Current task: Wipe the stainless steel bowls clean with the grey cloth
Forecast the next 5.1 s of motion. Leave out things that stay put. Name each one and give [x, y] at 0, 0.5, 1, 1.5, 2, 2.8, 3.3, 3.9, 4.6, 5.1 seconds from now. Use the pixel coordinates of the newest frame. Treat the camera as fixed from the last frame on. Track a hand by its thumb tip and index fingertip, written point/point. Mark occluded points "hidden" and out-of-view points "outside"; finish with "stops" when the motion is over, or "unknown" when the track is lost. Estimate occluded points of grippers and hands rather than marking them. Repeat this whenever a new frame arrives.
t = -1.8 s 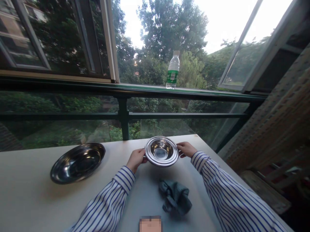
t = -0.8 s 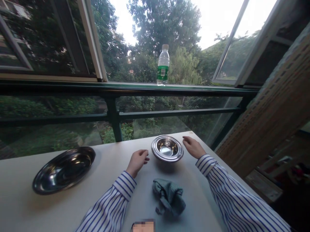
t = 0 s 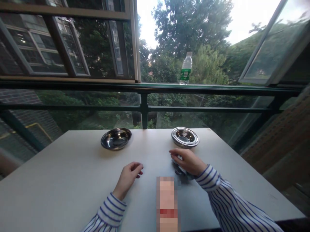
stainless steel bowl: [116, 139] [116, 139] [116, 139] [116, 139] [115, 139] [115, 138] [118, 137] [120, 132] [141, 134] [150, 147]
left hand: [143, 164]/[143, 167] [125, 165]/[126, 167] [110, 153]/[110, 153] [110, 151]/[112, 152] [110, 151]/[113, 152] [105, 144]/[106, 142] [105, 138]/[106, 136] [104, 135]/[105, 133] [125, 137]/[127, 136] [137, 150]/[139, 149]
right hand: [172, 156]/[168, 154] [153, 159]/[148, 157] [129, 153]/[128, 154] [113, 151]/[117, 153] [113, 150]/[117, 153] [120, 141]/[121, 143] [130, 133]/[131, 132] [137, 125]/[138, 124] [158, 131]/[156, 133] [166, 146]/[164, 147]

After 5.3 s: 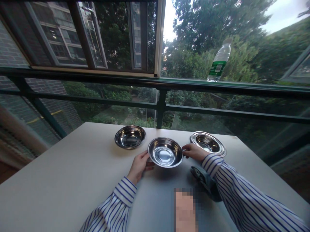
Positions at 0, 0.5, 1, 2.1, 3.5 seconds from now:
grey cloth: [206, 182] [208, 182] [202, 172] [177, 133] [175, 131]
left hand: [152, 153]/[154, 151] [154, 153]/[155, 151] [155, 150]/[155, 147] [171, 138]/[173, 135] [164, 131]/[162, 128]
right hand: [182, 153]/[180, 154] [198, 172]/[194, 163] [203, 167]/[197, 162] [185, 139]/[179, 130] [182, 135]/[175, 134]

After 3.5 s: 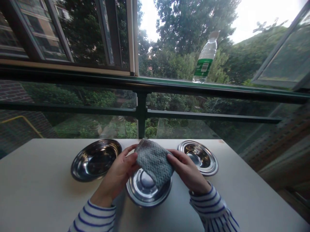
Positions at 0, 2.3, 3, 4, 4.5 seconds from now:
stainless steel bowl: [148, 185] [148, 178] [149, 178] [146, 180] [145, 181]
grey cloth: [155, 162] [132, 195] [140, 200] [138, 203] [134, 203]
left hand: [142, 153]/[142, 145] [123, 180]/[141, 177] [121, 180]/[135, 173] [119, 179]/[130, 175] [119, 178]/[131, 177]
right hand: [166, 156]/[159, 153] [127, 229]/[127, 194] outside/[137, 202] outside/[134, 206] outside/[130, 204]

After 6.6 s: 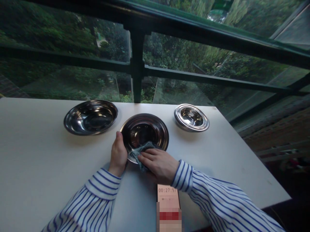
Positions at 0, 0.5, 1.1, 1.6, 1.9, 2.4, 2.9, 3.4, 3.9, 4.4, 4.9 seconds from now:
grey cloth: [141, 155] [135, 156] [143, 155] [134, 156] [140, 157] [135, 156] [137, 157] [144, 156] stops
left hand: [117, 132]/[127, 131] [117, 131]/[127, 131] [119, 130]/[128, 129] [118, 135]/[138, 132] [117, 132]/[134, 127] [116, 133]/[132, 127] stops
right hand: [142, 173]/[134, 158] [142, 175]/[133, 160] [144, 172]/[137, 159] [138, 173]/[129, 156] [142, 175]/[135, 159] [136, 175]/[132, 158] [138, 175]/[132, 158] [144, 174]/[134, 161] [146, 175]/[138, 161] [139, 177]/[134, 159] [142, 177]/[135, 160]

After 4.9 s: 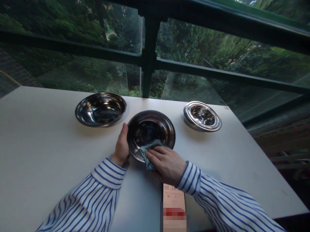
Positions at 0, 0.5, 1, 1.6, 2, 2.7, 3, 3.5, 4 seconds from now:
grey cloth: [150, 153] [147, 152] [137, 151] [135, 151] [136, 150] [135, 145] [135, 147] [134, 150] [140, 153]
left hand: [125, 123]/[139, 120] [122, 120]/[138, 118] [127, 125]/[146, 125] [123, 125]/[140, 123] [125, 125]/[140, 122] [124, 125]/[140, 124] [126, 125]/[142, 124] [123, 126]/[141, 125] [122, 125]/[139, 123]
right hand: [148, 171]/[141, 154] [149, 166]/[142, 155] [139, 163]/[131, 146] [138, 170]/[132, 150] [137, 170]/[133, 148] [130, 166]/[131, 145] [132, 168]/[132, 146] [134, 172]/[131, 149] [144, 172]/[135, 153]

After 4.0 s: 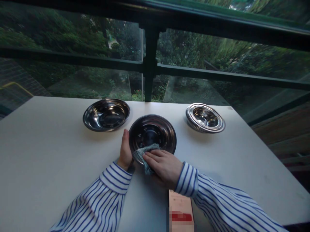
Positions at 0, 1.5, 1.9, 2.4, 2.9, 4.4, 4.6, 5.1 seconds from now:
stainless steel bowl: [153, 139] [149, 134] [151, 134] [151, 134] [152, 135] [153, 135] [151, 135] [149, 133]
grey cloth: [145, 156] [146, 150] [143, 149] [142, 150] [147, 151] [144, 150] [143, 151] [141, 148]
left hand: [127, 129]/[143, 127] [125, 128]/[138, 122] [127, 127]/[141, 123] [126, 126]/[140, 123] [127, 126]/[142, 121] [128, 126]/[141, 123] [126, 125]/[140, 123] [123, 129]/[138, 123]
right hand: [149, 175]/[140, 156] [150, 164]/[139, 152] [147, 163]/[138, 149] [146, 165]/[137, 150] [150, 166]/[140, 153] [148, 167]/[139, 153] [146, 167]/[138, 153] [142, 163]/[134, 149]

